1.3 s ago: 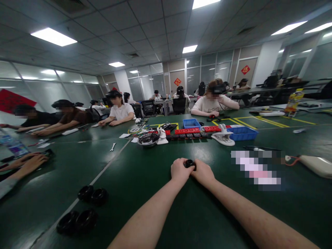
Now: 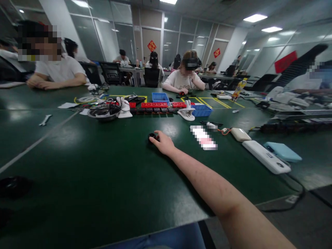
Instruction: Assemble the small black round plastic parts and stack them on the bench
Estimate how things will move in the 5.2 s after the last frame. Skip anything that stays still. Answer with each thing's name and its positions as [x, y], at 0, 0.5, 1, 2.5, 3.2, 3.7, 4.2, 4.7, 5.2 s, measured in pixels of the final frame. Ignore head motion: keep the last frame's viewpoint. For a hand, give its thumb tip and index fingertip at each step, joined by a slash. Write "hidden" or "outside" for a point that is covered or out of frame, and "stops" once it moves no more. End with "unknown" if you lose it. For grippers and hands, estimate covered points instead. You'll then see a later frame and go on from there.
right hand: [151, 138]/[155, 132] [151, 138]/[155, 133] [160, 136]/[157, 126] [151, 143]/[154, 137] [153, 142]/[151, 139] [153, 143]/[156, 139] [151, 144]/[151, 134] [154, 145]/[154, 142] [155, 145]/[154, 142]

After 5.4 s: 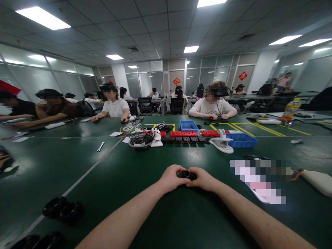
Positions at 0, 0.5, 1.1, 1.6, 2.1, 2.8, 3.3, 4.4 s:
right hand: [188, 185]/[189, 179] [184, 183]/[186, 174] [189, 186]/[185, 178] [188, 184]/[189, 178] [184, 178]/[188, 175] [190, 187]/[183, 179] [189, 187]/[184, 180] [185, 187]/[181, 169]

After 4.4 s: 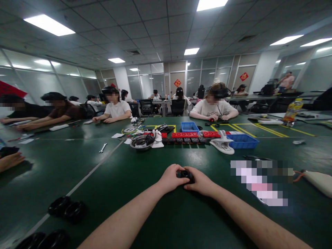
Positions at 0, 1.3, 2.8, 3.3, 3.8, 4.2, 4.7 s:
right hand: [186, 187]/[182, 170] [185, 185]/[189, 178] [188, 187]/[188, 180] [185, 180]/[188, 177] [188, 187]/[185, 181] [189, 187]/[186, 181] [189, 187]/[189, 181]

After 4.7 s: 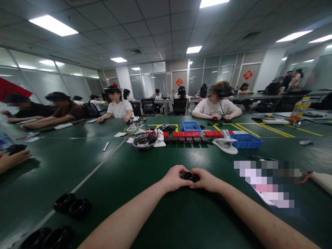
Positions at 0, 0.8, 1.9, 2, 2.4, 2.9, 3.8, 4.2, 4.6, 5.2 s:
right hand: [191, 187]/[192, 181] [188, 187]/[186, 176] [192, 188]/[189, 182] [192, 188]/[190, 182] [187, 183]/[192, 179] [187, 187]/[187, 174] [192, 189]/[188, 183] [190, 189]/[188, 180] [187, 181]/[190, 176] [191, 188]/[186, 179]

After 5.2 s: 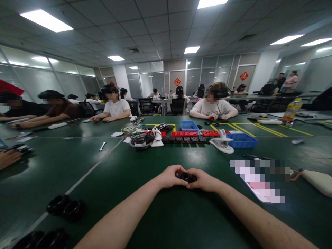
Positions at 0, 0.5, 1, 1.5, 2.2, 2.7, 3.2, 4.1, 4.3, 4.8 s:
right hand: [188, 187]/[183, 178] [187, 187]/[184, 180] [186, 186]/[189, 179] [183, 184]/[187, 177] [188, 187]/[186, 181] [188, 187]/[186, 181] [186, 185]/[189, 179] [189, 189]/[185, 181] [189, 189]/[187, 182] [188, 188]/[187, 183]

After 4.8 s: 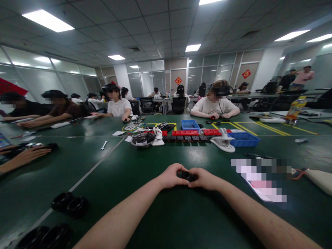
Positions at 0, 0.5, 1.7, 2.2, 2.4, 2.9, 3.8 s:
small black round plastic ring: [191, 177] [190, 175] [184, 175] [187, 174] [189, 166] [198, 159] [192, 174]
left hand: [189, 184]/[187, 174] [189, 182]/[186, 173] [186, 186]/[186, 169] [188, 185]/[183, 176] [189, 186]/[183, 176] [183, 178]/[181, 171] [185, 177]/[180, 169]
right hand: [189, 186]/[188, 182] [187, 185]/[189, 178] [189, 179]/[191, 179] [183, 181]/[184, 175] [187, 172]/[186, 163] [194, 161]/[197, 155] [193, 164]/[193, 160]

